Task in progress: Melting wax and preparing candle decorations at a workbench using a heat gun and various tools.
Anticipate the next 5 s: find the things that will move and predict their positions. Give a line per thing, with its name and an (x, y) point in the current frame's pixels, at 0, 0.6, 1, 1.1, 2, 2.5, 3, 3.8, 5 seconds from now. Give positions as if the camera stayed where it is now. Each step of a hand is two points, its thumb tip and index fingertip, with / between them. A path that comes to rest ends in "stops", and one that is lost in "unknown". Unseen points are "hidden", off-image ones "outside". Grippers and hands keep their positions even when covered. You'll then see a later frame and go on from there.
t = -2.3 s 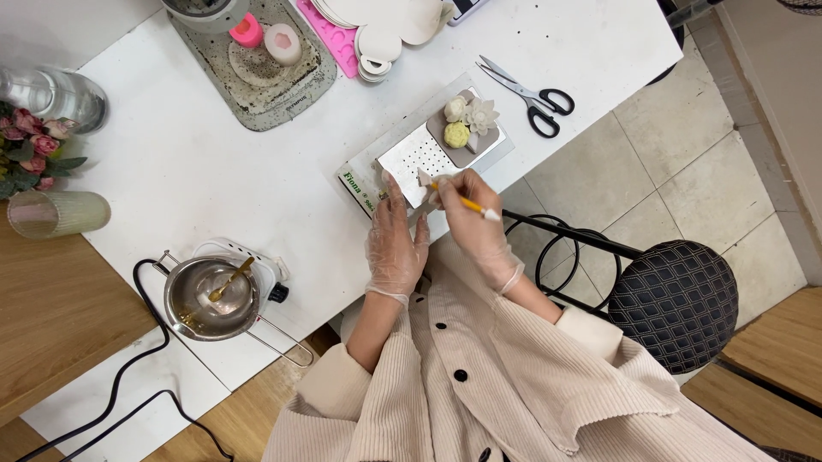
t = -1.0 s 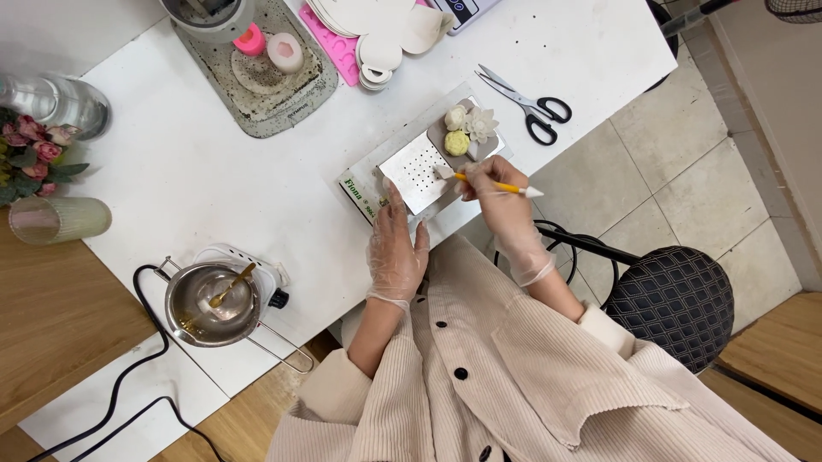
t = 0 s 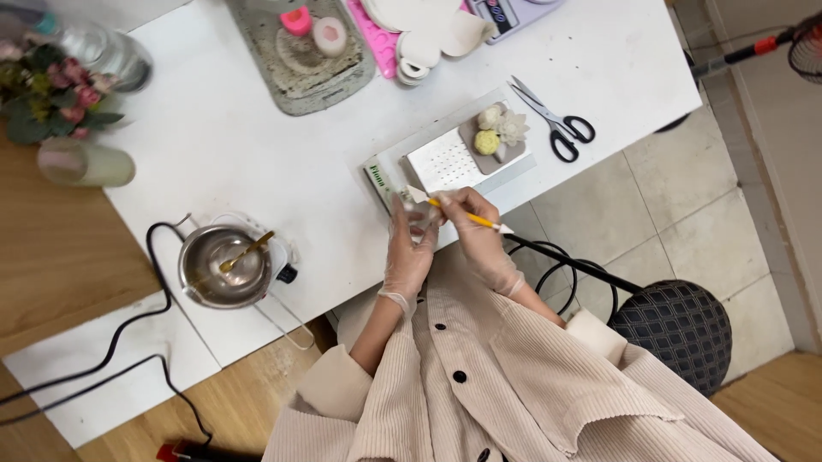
yellow sculpting tool with white tips: (460, 212) (298, 268) (253, 305) (255, 306) (279, 239) (284, 251) (288, 255) (256, 303) (343, 287)
steel melting pot with gold spoon: (225, 267) (225, 267) (199, 264) (202, 264) (192, 265) (190, 265) (189, 266) (195, 261) (190, 267)
left hand: (434, 229)/(391, 190) (236, 316)/(252, 301) (249, 301)/(280, 298) (250, 300)/(281, 298) (243, 299)/(275, 298) (240, 299)/(274, 298) (239, 299)/(273, 300) (245, 295)/(277, 295) (242, 301)/(282, 295)
right hand: (439, 201)/(434, 205) (278, 272)/(285, 265) (248, 303)/(231, 301) (250, 304)/(234, 301) (256, 232)/(269, 242) (255, 250)/(273, 254) (259, 254)/(278, 258) (254, 300)/(241, 297) (325, 281)/(328, 280)

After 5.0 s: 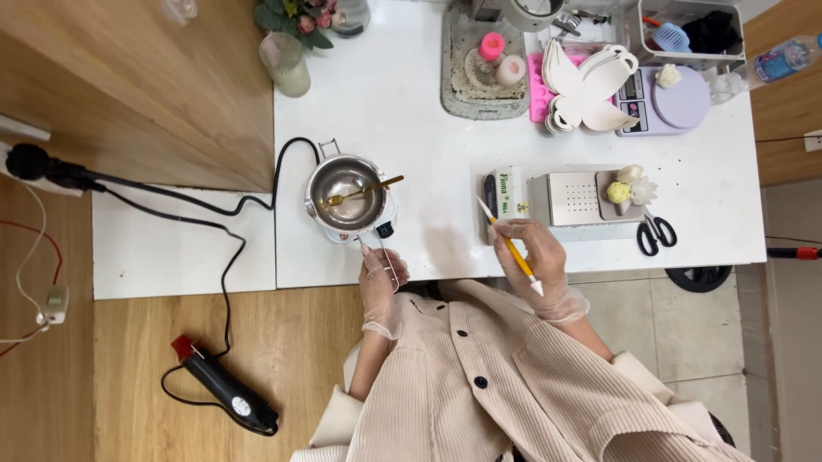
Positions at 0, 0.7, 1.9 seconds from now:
yellow sculpting tool with white tips: (510, 246) (560, 253) (438, 228)
left hand: (362, 247)/(392, 258) (391, 247)/(386, 241) (384, 254)/(415, 250)
right hand: (492, 237)/(501, 235) (533, 235)/(547, 233) (423, 233)/(425, 224)

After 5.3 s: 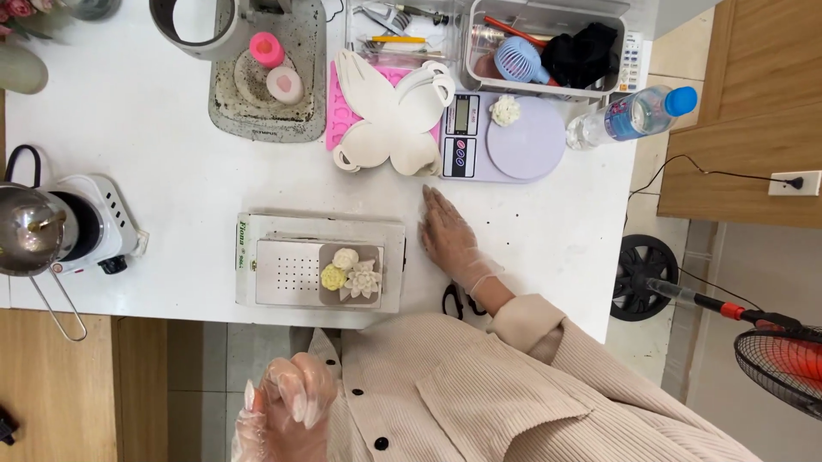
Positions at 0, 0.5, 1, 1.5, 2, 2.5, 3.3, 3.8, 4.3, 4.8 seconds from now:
right hand: (424, 227)/(428, 194) (434, 222)/(433, 199) (493, 201)/(485, 222) (415, 268)/(405, 283) (44, 294)/(32, 288) outside outside (15, 425)/outside (19, 396)/(32, 390) outside

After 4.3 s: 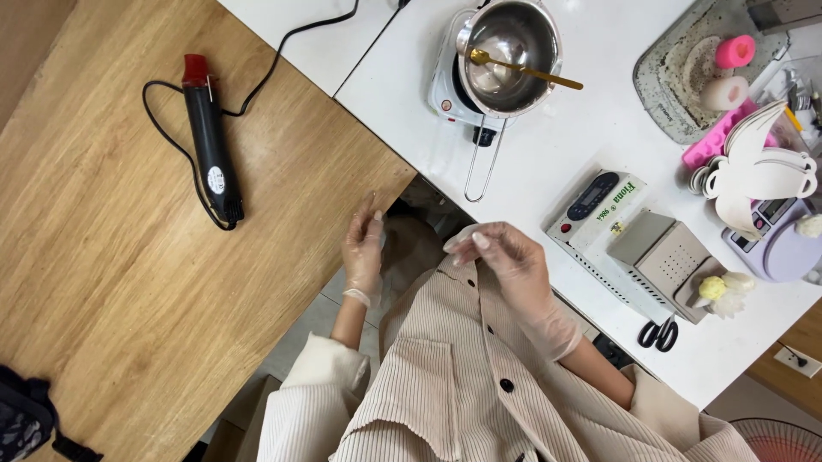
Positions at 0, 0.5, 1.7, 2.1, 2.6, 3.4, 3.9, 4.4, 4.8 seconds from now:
left hand: (379, 217)/(370, 193) (475, 117)/(472, 102) (354, 149)/(335, 114) (398, 202)/(362, 161) (399, 177)/(366, 145) (435, 155)/(412, 113) (448, 163)/(427, 128) (433, 180)/(427, 154) (422, 125)/(429, 100)
right hand: (481, 239)/(466, 234) (564, 121)/(542, 110) (558, 201)/(545, 195) (465, 262)/(463, 242) (477, 265)/(474, 245) (489, 261)/(485, 242) (485, 256)/(485, 239) (490, 249)/(486, 233) (498, 241)/(493, 228)

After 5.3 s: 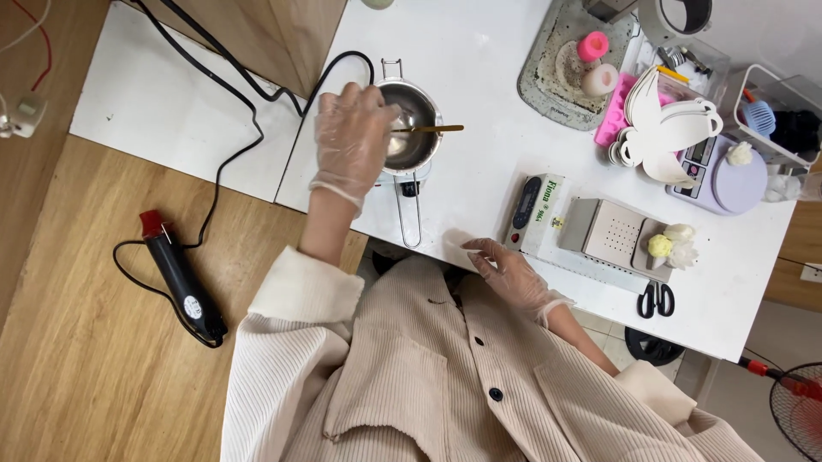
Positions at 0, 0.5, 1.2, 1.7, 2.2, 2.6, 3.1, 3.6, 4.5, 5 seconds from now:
yellow sculpting tool with white tips: (673, 74) (673, 74) (673, 74) (673, 74) (673, 74) (673, 74) (673, 74) (673, 74) (673, 74) (721, 13)
left hand: (395, 134)/(395, 118) (402, 226)/(373, 194) (381, 237)/(338, 215) (358, 243)/(313, 226) (361, 287)/(308, 278) (360, 283)/(316, 267) (380, 159)/(377, 142) (432, 125)/(419, 119) unknown
right hand: (472, 255)/(465, 247) (467, 255)/(460, 248) (466, 255)/(459, 249) (455, 265)/(446, 255) (453, 265)/(442, 257) (448, 267)/(438, 260) (451, 278)/(436, 265) (593, 325)/(569, 311) (743, 31)/(735, 27) (733, 12)/(732, 4)

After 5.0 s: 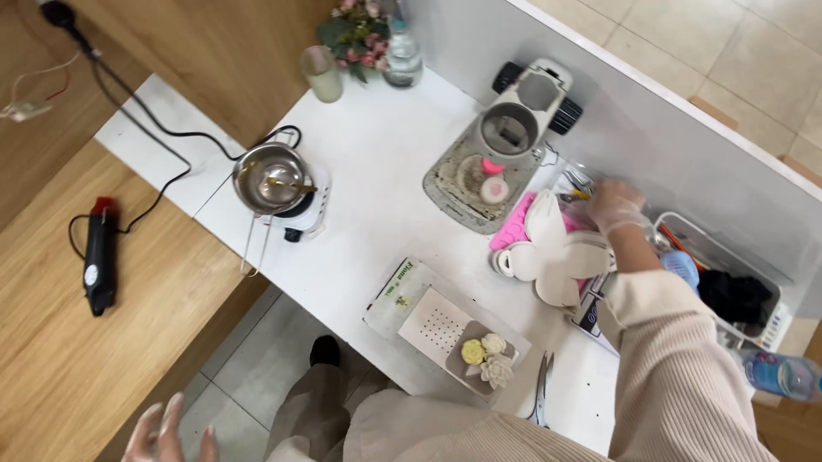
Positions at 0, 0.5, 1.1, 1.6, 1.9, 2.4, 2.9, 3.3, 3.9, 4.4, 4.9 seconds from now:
yellow sculpting tool with white tips: (586, 196) (592, 272) (130, 343) (181, 313) (187, 312) (172, 327) (173, 327) (179, 326) (183, 328) (183, 327) (182, 322)
left hand: (203, 425)/(171, 403) (182, 385)/(137, 354) (125, 361)/(98, 330) (134, 350)/(107, 316) (139, 346)/(108, 316) (136, 343)/(102, 317) (137, 342)/(107, 317) (138, 342)/(110, 317) (138, 343)/(108, 318) (136, 341)/(105, 317) (137, 341)/(113, 318)
right hand: (595, 197)/(600, 191) (589, 276)/(599, 282) (117, 333)/(124, 330) (165, 315)/(170, 314) (165, 308)/(170, 307) (150, 321)/(154, 321) (146, 322)/(155, 322) (152, 322)/(159, 322) stops

